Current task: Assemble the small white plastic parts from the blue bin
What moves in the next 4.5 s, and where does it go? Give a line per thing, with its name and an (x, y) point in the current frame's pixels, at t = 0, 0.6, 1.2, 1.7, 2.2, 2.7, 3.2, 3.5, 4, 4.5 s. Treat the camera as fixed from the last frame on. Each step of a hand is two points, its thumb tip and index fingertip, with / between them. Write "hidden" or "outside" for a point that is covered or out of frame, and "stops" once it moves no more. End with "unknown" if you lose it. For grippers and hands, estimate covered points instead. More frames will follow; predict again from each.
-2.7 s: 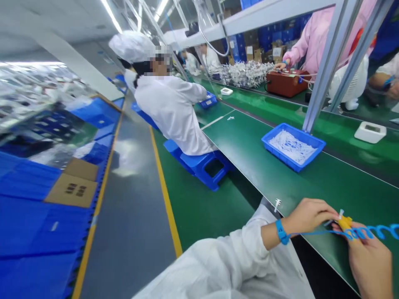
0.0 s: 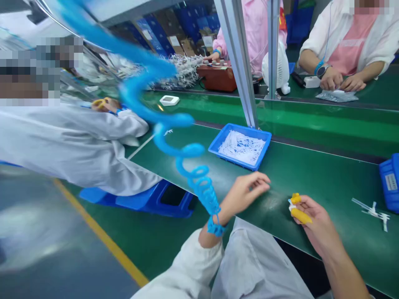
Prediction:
white plastic connector with tubes: (291, 203) (300, 203) (305, 201) (301, 202) (298, 201) (300, 201) (310, 200) (301, 206) (297, 205) (296, 205)
left hand: (269, 185)/(268, 182) (250, 155)/(251, 155) (260, 164)/(261, 162) (298, 205)/(296, 203) (295, 206)/(295, 205) (277, 226)/(277, 227) (261, 209)/(262, 209) (295, 214)/(292, 212) (295, 209)/(294, 209) (294, 208)/(293, 210)
right hand: (290, 209)/(291, 205) (302, 207)/(300, 203) (307, 209)/(304, 203) (303, 206)/(302, 202) (298, 208)/(299, 203) (302, 208)/(304, 203) (309, 206)/(311, 202) (300, 211)/(301, 208) (297, 212)/(297, 207) (296, 212)/(297, 208)

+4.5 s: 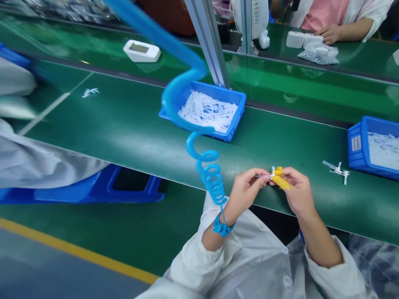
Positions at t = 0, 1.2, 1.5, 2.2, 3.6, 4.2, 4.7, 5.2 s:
white plastic connector with tubes: (272, 174) (269, 176) (270, 176) (269, 176) (273, 174) (271, 174) (273, 178) (367, 184)
left hand: (270, 177)/(269, 179) (269, 177)/(270, 180) (270, 179)/(271, 179) (268, 179)/(271, 181) (272, 176)/(270, 179) (272, 178)/(270, 175) (274, 182)/(272, 180) (276, 178)/(280, 169)
right hand: (272, 180)/(273, 176) (270, 181)/(272, 182) (272, 181)/(272, 182) (270, 181)/(270, 184) (271, 182)/(271, 177) (272, 178)/(269, 177) (275, 183)/(272, 182) (375, 198)/(376, 189)

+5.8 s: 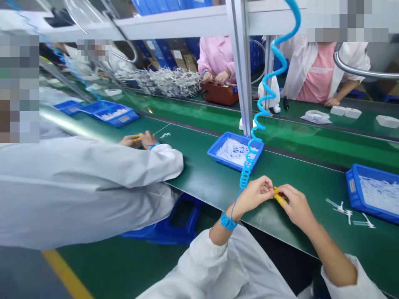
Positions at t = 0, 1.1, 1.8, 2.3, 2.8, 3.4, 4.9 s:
white plastic connector with tubes: (274, 191) (275, 184) (274, 185) (275, 183) (280, 180) (278, 182) (277, 184)
left hand: (277, 195)/(273, 190) (240, 159)/(244, 159) (243, 160)/(246, 161) (245, 155)/(245, 156) (278, 184)/(277, 183) (275, 186)/(278, 184) (275, 187)/(276, 187)
right hand: (278, 197)/(274, 197) (274, 185)/(272, 185) (273, 186)/(272, 186) (275, 184)/(273, 184) (282, 181)/(280, 179) (279, 183)/(277, 182) (277, 186)/(277, 185)

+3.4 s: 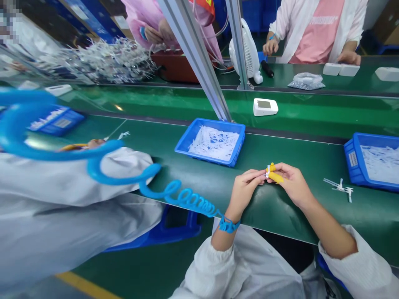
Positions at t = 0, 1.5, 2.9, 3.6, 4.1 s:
white plastic connector with tubes: (268, 172) (254, 172) (262, 173) (267, 180) (263, 179)

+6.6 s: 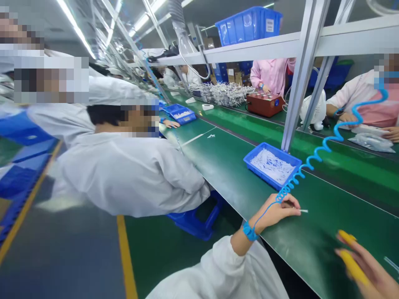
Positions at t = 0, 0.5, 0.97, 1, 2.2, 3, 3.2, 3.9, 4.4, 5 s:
white plastic connector with tubes: hidden (317, 199) (311, 200) (311, 201) (327, 237) (326, 237) (325, 237) (325, 237) stops
left hand: (303, 215)/(299, 211) (297, 178)/(301, 175) (283, 166)/(283, 166) (282, 166)/(283, 166) (315, 229)/(313, 226) (317, 236)/(318, 235) (317, 235)/(318, 236) (316, 235)/(317, 239) stops
right hand: (334, 247)/(332, 227) (314, 200)/(312, 197) (310, 201)/(306, 200) (310, 202)/(306, 200) (328, 238)/(325, 235) (325, 239)/(321, 236) (324, 240)/(321, 236) (323, 241)/(322, 238) stops

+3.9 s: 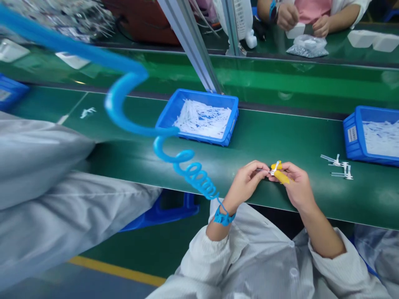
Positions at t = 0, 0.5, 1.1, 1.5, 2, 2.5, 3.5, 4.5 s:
left hand: (268, 171)/(269, 173) (267, 171)/(269, 174) (268, 171)/(271, 173) (268, 171)/(270, 175) (269, 171)/(270, 170) (268, 172)/(270, 175) (271, 173)/(270, 175) (274, 177)/(270, 178)

